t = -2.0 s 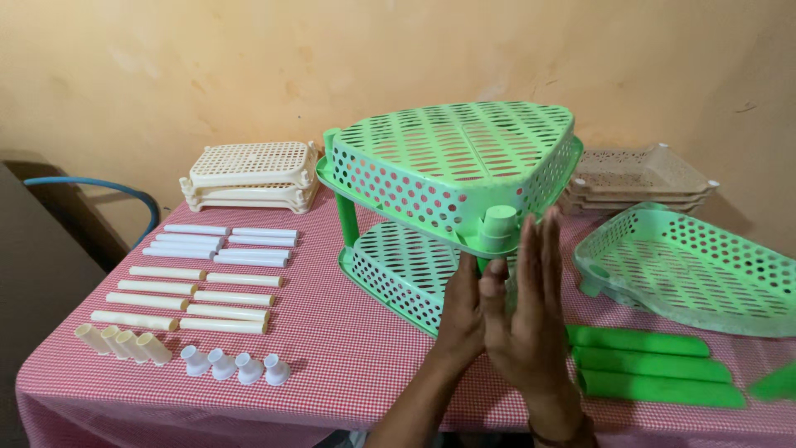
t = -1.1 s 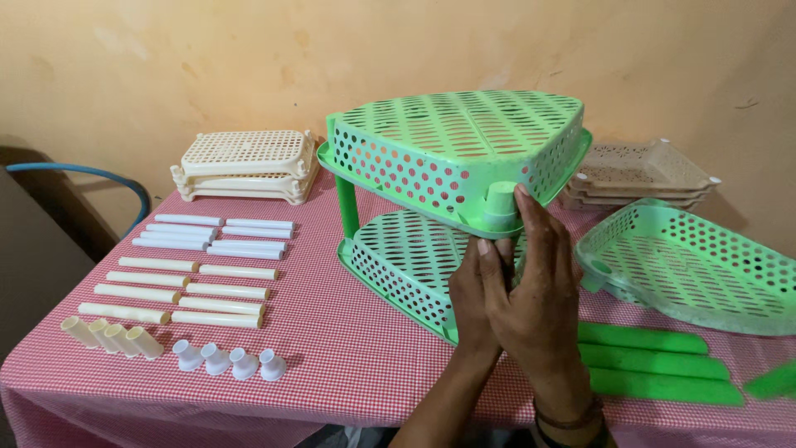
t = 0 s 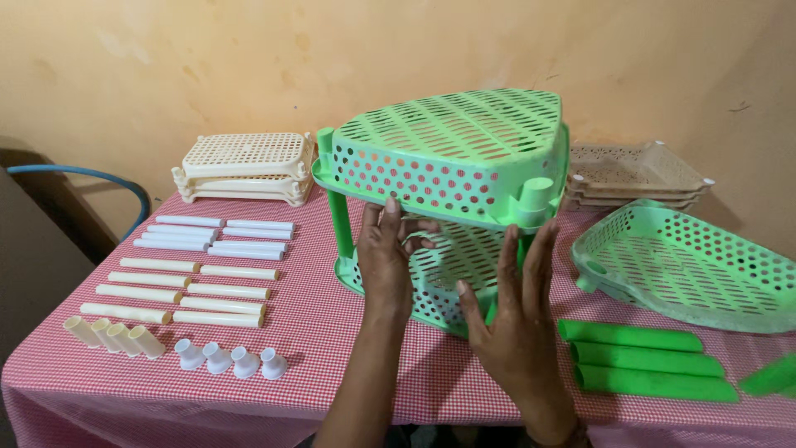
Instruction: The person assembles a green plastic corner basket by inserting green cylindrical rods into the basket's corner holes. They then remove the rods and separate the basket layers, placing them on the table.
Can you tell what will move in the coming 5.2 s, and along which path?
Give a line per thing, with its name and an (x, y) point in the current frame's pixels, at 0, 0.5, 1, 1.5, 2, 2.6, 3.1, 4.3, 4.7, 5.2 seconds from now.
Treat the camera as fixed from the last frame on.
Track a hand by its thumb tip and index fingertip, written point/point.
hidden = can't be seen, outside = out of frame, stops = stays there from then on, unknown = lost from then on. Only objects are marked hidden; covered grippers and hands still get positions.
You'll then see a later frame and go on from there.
green perforated corner basket: (448, 152) (475, 162) (471, 161) (471, 160) (480, 160) (484, 159) (489, 150) (492, 154) (457, 151) (475, 159)
green perforated corner basket: (438, 271) (433, 283) (442, 280) (444, 282) (464, 284) (442, 269) (436, 256) (472, 272) (441, 278) (452, 290)
green cylindrical rod: (341, 225) (363, 272) (358, 257) (400, 265) (439, 272) (454, 271) (459, 260) (446, 263) (359, 250) (357, 278)
green cylindrical rod: (493, 305) (523, 283) (556, 258) (554, 245) hidden hidden hidden hidden (541, 223) (551, 292)
left hand: (390, 200)/(403, 197) (478, 247)/(477, 225) (344, 245)/(329, 221) (378, 246)/(375, 225) (464, 265)/(444, 242) (470, 263)/(467, 229) (478, 247)/(483, 240) (478, 254)/(466, 236) (382, 230)/(384, 249) (367, 215)/(367, 240)
right hand: (459, 289)/(513, 226) (508, 259)/(592, 209) (414, 317)/(471, 242) (429, 292)/(498, 224) (531, 240)/(562, 195) (466, 283)/(508, 223) (475, 274)/(504, 219) (494, 285)/(533, 224) (528, 260)/(584, 207) (560, 243)/(624, 198)

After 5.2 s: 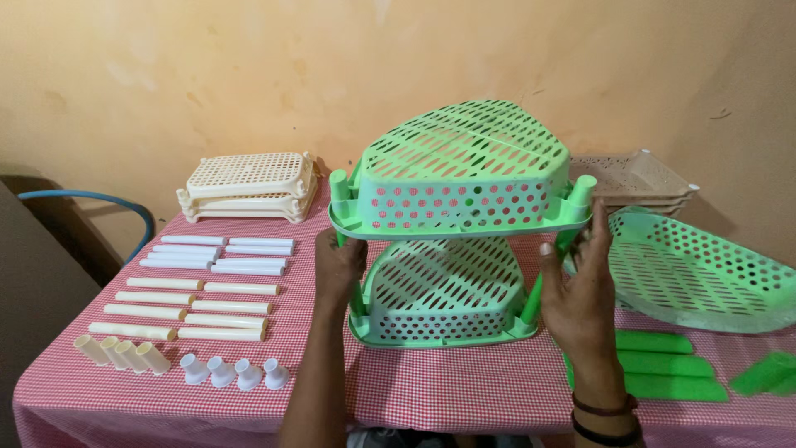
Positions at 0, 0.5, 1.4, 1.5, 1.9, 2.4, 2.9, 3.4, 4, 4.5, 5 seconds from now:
green perforated corner basket: (460, 168) (460, 166) (456, 151) (453, 151) (442, 150) (445, 157) (442, 159) (447, 141) (448, 126) (460, 161) (470, 216)
green perforated corner basket: (442, 292) (447, 289) (444, 261) (442, 256) (433, 252) (429, 269) (439, 257) stops
green cylindrical rod: (353, 286) (349, 254) (360, 237) (357, 225) (357, 218) (356, 209) hidden hidden hidden hidden hidden
green cylindrical rod: (539, 292) (538, 289) (526, 264) (521, 262) (506, 258) (452, 287) (461, 261) stops
left hand: (361, 225)/(362, 249) (394, 239)/(331, 189) (381, 206)/(346, 169) (376, 200)/(335, 167) (339, 173)/(316, 156) (318, 160)/(311, 148) (363, 162)/(327, 148) (393, 145)/(341, 133) (397, 143)/(335, 121) (396, 207)/(311, 149) (415, 298)/(305, 226)
right hand: (543, 245)/(601, 200) (545, 251)/(600, 208) (531, 210)/(563, 175) (525, 208)/(562, 174) (520, 223)/(534, 192) (461, 279)/(475, 228) (530, 207)/(576, 166) (531, 170)/(549, 140) (538, 158)/(553, 120) (552, 226)/(600, 155) (585, 276)/(611, 220)

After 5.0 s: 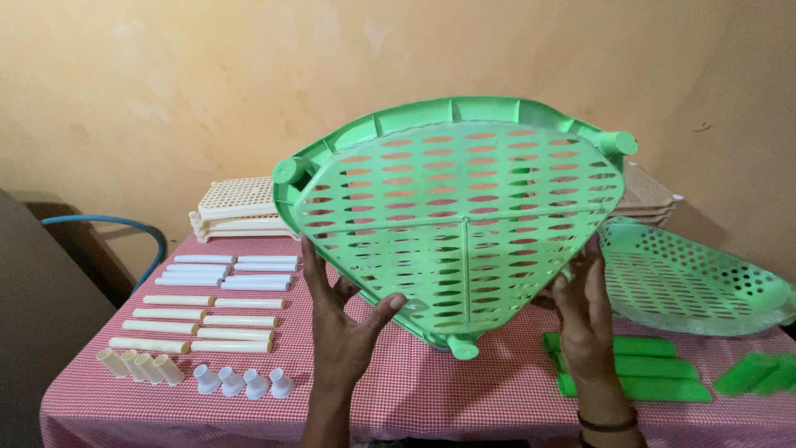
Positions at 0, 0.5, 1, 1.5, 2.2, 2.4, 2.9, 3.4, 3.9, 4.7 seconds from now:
green perforated corner basket: (454, 221) (453, 244) (449, 258) (454, 274) (460, 291) (469, 305) (471, 314) (459, 307) (457, 283) (444, 292)
left hand: (404, 297)/(304, 233) (402, 324)/(304, 263) (402, 334)/(307, 280) (405, 347)/(312, 287) (410, 361)/(327, 300) (415, 370)/(335, 309) (385, 385)/(282, 326) (425, 337)/(395, 244) (422, 307)/(397, 254) (411, 334)/(397, 286)
right hand: (563, 275)/(587, 224) (524, 305)/(575, 242) (524, 291)/(634, 242) (476, 275)/(549, 201) (471, 279)/(540, 200) (478, 278)/(540, 190) (488, 308)/(556, 254) (470, 330)/(546, 270) (461, 315)/(521, 272) (465, 342)/(485, 290)

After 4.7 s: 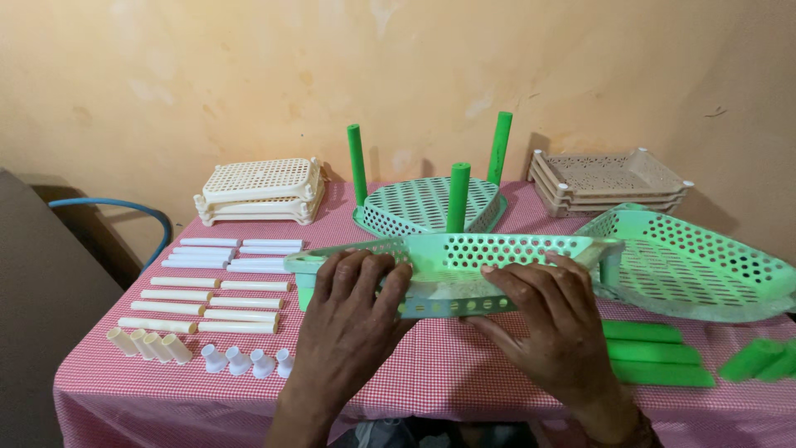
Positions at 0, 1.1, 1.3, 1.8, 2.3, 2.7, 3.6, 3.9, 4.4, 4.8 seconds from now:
green perforated corner basket: (450, 274) (453, 299) (446, 308) (449, 308) (442, 326) (429, 293) (440, 301) (444, 316) (448, 312) (453, 303)
left hand: (417, 315)/(402, 268) (425, 388)/(397, 343) (403, 363)/(363, 301) (402, 355)/(405, 296) (410, 376)/(410, 301) (393, 360)/(381, 308) (417, 375)/(417, 328) (375, 351)/(367, 301) (399, 350)/(414, 320) (362, 323)/(341, 297)
right hand: (471, 324)/(492, 272) (475, 374)/(502, 323) (497, 383)/(525, 326) (512, 403)/(616, 343) (507, 406)/(559, 342) (508, 371)/(555, 332) (484, 386)/(526, 343) (528, 410)/(557, 361) (494, 418)/(545, 377) (548, 427)/(536, 380)

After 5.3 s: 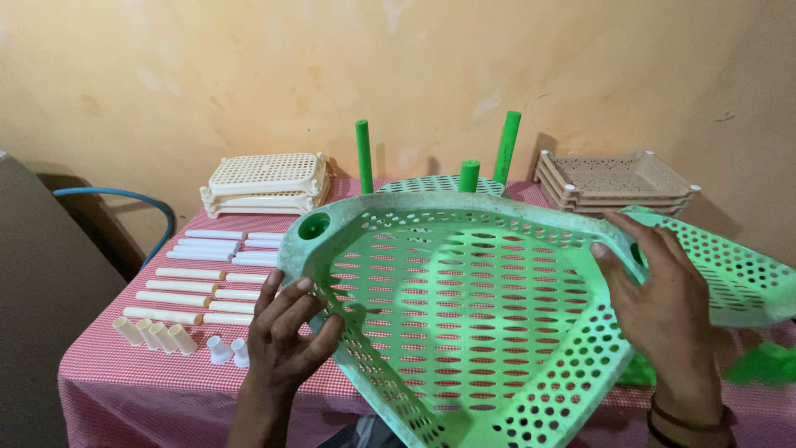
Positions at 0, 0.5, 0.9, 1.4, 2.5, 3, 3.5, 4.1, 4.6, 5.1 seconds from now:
green perforated corner basket: (463, 311) (475, 265) (481, 268) (478, 274) (491, 252) (480, 243) (485, 235) (486, 237) (486, 245) (498, 232)
left hand: (341, 306)/(340, 315) (386, 289)/(355, 226) (396, 223)/(412, 178) (390, 234)/(431, 192) (439, 307)/(403, 230) (442, 340)/(427, 252) (436, 321)/(472, 307) (465, 357)/(480, 332) (452, 319)/(498, 316) (461, 307)/(426, 215)
right hand: (594, 250)/(611, 214) (628, 229)/(643, 203) (617, 230)/(640, 212) (588, 237)/(619, 211) (568, 306)/(591, 302) (573, 326)/(573, 335) (567, 341)/(569, 356) (556, 366)/(568, 387) (542, 332)/(548, 316) (526, 324)/(542, 308)

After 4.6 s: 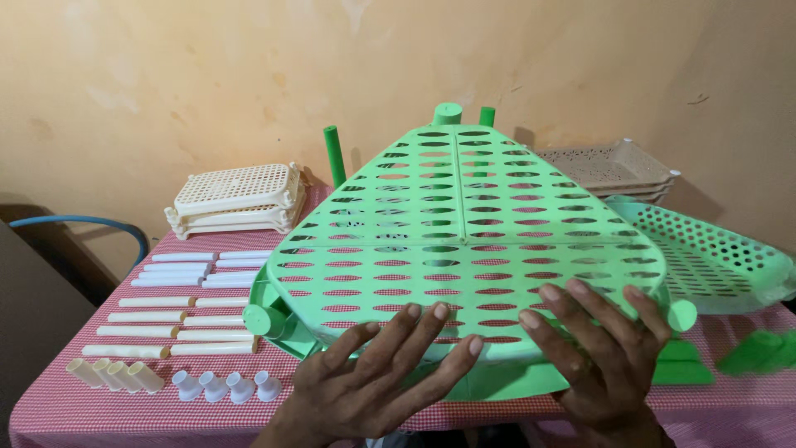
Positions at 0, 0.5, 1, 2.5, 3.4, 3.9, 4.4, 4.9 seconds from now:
green perforated corner basket: (463, 255) (474, 240) (467, 249) (453, 315) (442, 307) (438, 300) (446, 297) (436, 288)
left hand: (431, 341)/(478, 336) (437, 329)/(392, 232) (370, 248)/(332, 210) (409, 381)/(379, 290) (387, 373)/(387, 352) (375, 370)/(385, 355) (373, 367)/(388, 350) (382, 378)/(393, 363)
right hand: (529, 342)/(533, 326) (512, 333)/(527, 316) (523, 339)/(525, 307) (523, 383)/(568, 294) (529, 392)/(529, 354) (542, 372)/(526, 356) (527, 391)/(515, 371) (517, 428)/(490, 356)

